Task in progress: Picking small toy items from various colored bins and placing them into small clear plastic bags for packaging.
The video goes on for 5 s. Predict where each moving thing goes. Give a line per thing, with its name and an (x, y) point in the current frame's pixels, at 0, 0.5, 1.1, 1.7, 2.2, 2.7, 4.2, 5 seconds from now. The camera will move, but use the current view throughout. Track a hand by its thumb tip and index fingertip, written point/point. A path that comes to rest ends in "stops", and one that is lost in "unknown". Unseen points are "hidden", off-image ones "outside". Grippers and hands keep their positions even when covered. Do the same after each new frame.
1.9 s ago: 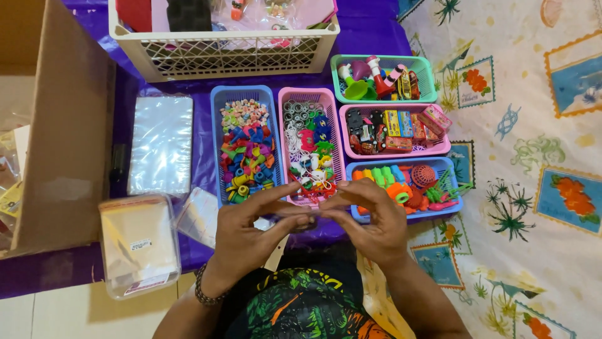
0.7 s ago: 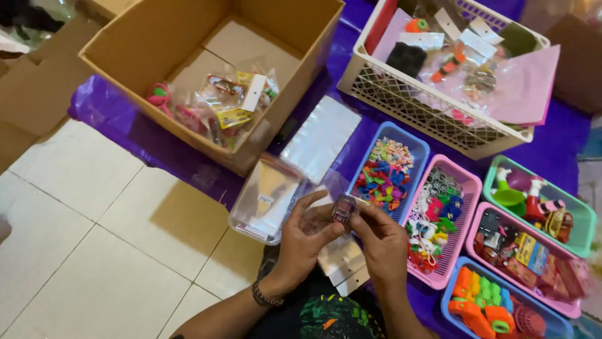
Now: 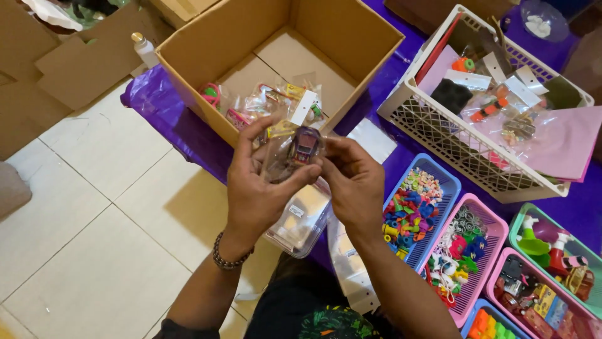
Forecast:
purple toy car in clear bag: (304, 148) (277, 111) (299, 124) stops
pack of clear bags with red strip: (299, 218) (299, 218) (299, 218) (299, 218) (299, 218) (311, 212) (316, 220) (316, 219)
clear bags with white header cards: (350, 259) (350, 259) (350, 259) (370, 260) (381, 262) (391, 286) stops
left hand: (319, 173)/(272, 113) (297, 149)/(268, 118) (316, 166)/(287, 126) (373, 307)/(384, 295) (379, 302)/(387, 293) (306, 216)/(295, 197) (323, 223)/(325, 212) (323, 219)/(325, 198)
right hand: (313, 157)/(320, 138) (291, 118)/(284, 106) (352, 172)/(350, 160) (398, 323)/(394, 309) (382, 316)/(379, 302) (355, 224)/(354, 216) (340, 199)/(340, 197) (341, 203)/(345, 201)

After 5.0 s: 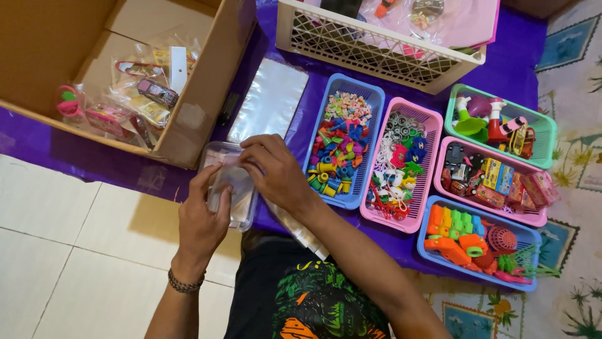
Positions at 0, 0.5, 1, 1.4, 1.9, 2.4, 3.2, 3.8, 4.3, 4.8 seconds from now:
pack of clear bags with red strip: (231, 186) (232, 187) (232, 187) (232, 187) (232, 188) (231, 187) (231, 191) (231, 194) (232, 198) (226, 203)
left hand: (228, 185)/(216, 163) (231, 184)/(225, 162) (228, 183)/(220, 161) (229, 183)/(223, 158) (230, 183)/(233, 162) (224, 184)/(221, 157) (223, 184)/(212, 154) (222, 188)/(216, 163) (229, 185)/(231, 164) (200, 199)/(198, 160)
right hand: (238, 161)/(240, 158) (239, 163)/(234, 155) (243, 163)/(239, 166) (241, 168)/(237, 156) (244, 164)/(242, 168) (236, 168)/(232, 164) (240, 171)/(228, 172) (237, 172)/(232, 174) (246, 148)/(236, 153) (253, 128)/(241, 125)

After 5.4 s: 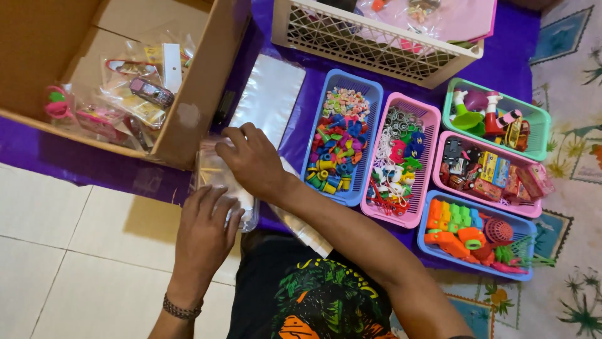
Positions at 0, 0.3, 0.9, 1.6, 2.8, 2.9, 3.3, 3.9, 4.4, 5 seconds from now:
pack of clear bags with red strip: (222, 183) (225, 181) (236, 186) (232, 189) stops
single clear plastic bag: (224, 173) (226, 172) (246, 167) (371, 248) (403, 217) (402, 217) (395, 206) (390, 195) (399, 218) (371, 207)
left hand: (245, 207)/(236, 197) (239, 207)/(236, 196) (242, 193)/(227, 153) (381, 255)/(381, 224) (395, 229)/(388, 174) (406, 238)/(399, 181) (395, 198)/(409, 189) (386, 201)/(402, 195) (403, 223)/(413, 199) (372, 202)/(372, 163)
right hand: (225, 147)/(220, 148) (236, 154)/(230, 161) (264, 169)/(259, 159) (391, 250)/(387, 240) (424, 220)/(432, 207) (416, 216)/(425, 203) (412, 219)/(419, 206) (440, 227)/(437, 222) (405, 231)/(399, 209) (382, 226)/(375, 205)

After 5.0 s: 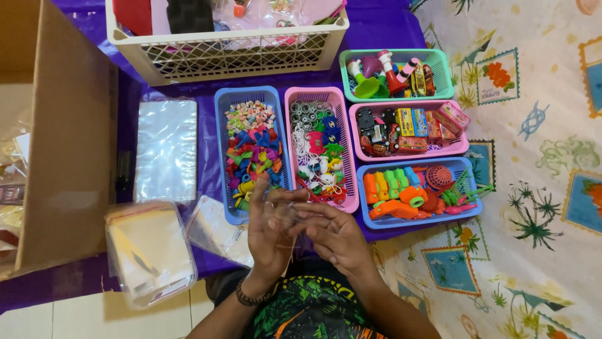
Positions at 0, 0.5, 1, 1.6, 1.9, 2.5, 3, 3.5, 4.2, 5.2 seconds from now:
single clear plastic bag: (284, 218) (253, 195) (258, 202) (251, 193) (258, 194) (268, 192) (278, 193) (286, 196) (293, 194) (298, 188)
round pink-red plastic toy: (315, 141) (315, 141) (318, 146) (331, 167) (305, 191) (297, 194) (296, 184) (301, 184) (304, 187) (307, 192)
left hand: (271, 219)/(265, 177) (223, 184)/(227, 147) (235, 190)/(238, 159) (236, 179)/(235, 147) (246, 185)/(229, 146) (278, 194)/(264, 149) (301, 192)/(284, 166) (289, 189)/(288, 163) (283, 189)/(286, 168) (284, 187)/(297, 170)
right hand: (306, 230)/(297, 210) (323, 141)/(320, 134) (320, 147)/(318, 139) (343, 164)/(340, 148) (319, 195)/(318, 176) (309, 191)/(314, 190) (319, 186)/(314, 183) (319, 185)/(315, 177) (316, 186)/(320, 189) (321, 184)/(321, 173)

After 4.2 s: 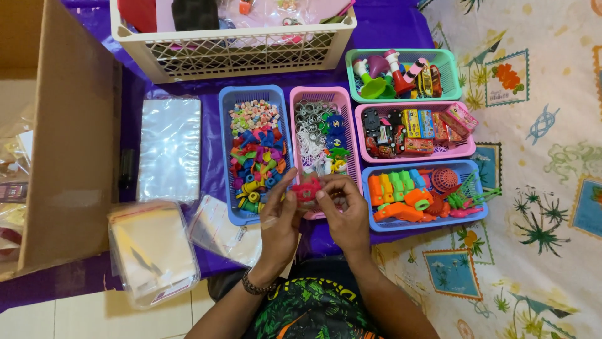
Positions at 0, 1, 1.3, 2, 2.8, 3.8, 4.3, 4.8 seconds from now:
single clear plastic bag: (295, 198) (300, 191) (298, 188) (294, 185) (326, 199) (327, 197) (322, 190) (315, 197)
round pink-red plastic toy: (307, 191) (309, 196) (315, 197) (314, 181) (326, 208) (320, 200) (312, 206) (307, 214)
left hand: (286, 193)/(289, 171) (286, 190)/(300, 173) (316, 199)/(310, 171) (312, 202)/(307, 173) (314, 211)/(325, 194) (323, 211)/(324, 186) (313, 205)/(317, 190) (256, 196)/(323, 183)
right hand: (319, 190)/(322, 193) (324, 188)/(324, 178) (328, 188)/(314, 177) (316, 194)/(321, 188) (345, 181)/(324, 189) (345, 232)/(329, 189) (337, 201)/(335, 192) (317, 201)/(317, 201)

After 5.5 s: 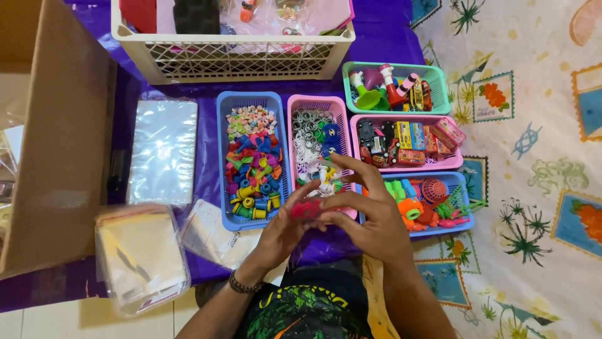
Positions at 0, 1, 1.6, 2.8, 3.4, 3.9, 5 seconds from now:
single clear plastic bag: (310, 196) (271, 179) (271, 179) (283, 182) (298, 196) (299, 192) (282, 186)
round pink-red plastic toy: (305, 210) (276, 197) (274, 197) (283, 200) (295, 214) (292, 212) (282, 207)
small silver ring: hidden hidden (326, 133) (339, 173) (301, 204) (300, 215) (289, 208)
left hand: (278, 207)/(317, 181) (240, 194)/(279, 167) (242, 192)/(280, 167) (250, 197)/(293, 173) (265, 208)/(309, 188) (260, 198)/(312, 186) (250, 197)/(297, 178)
right hand: (320, 215)/(319, 203) (311, 133)/(316, 125) (334, 134)/(334, 136) (337, 172)/(342, 165) (319, 176)/(310, 184) (329, 165)/(316, 164) (311, 135)/(318, 122)

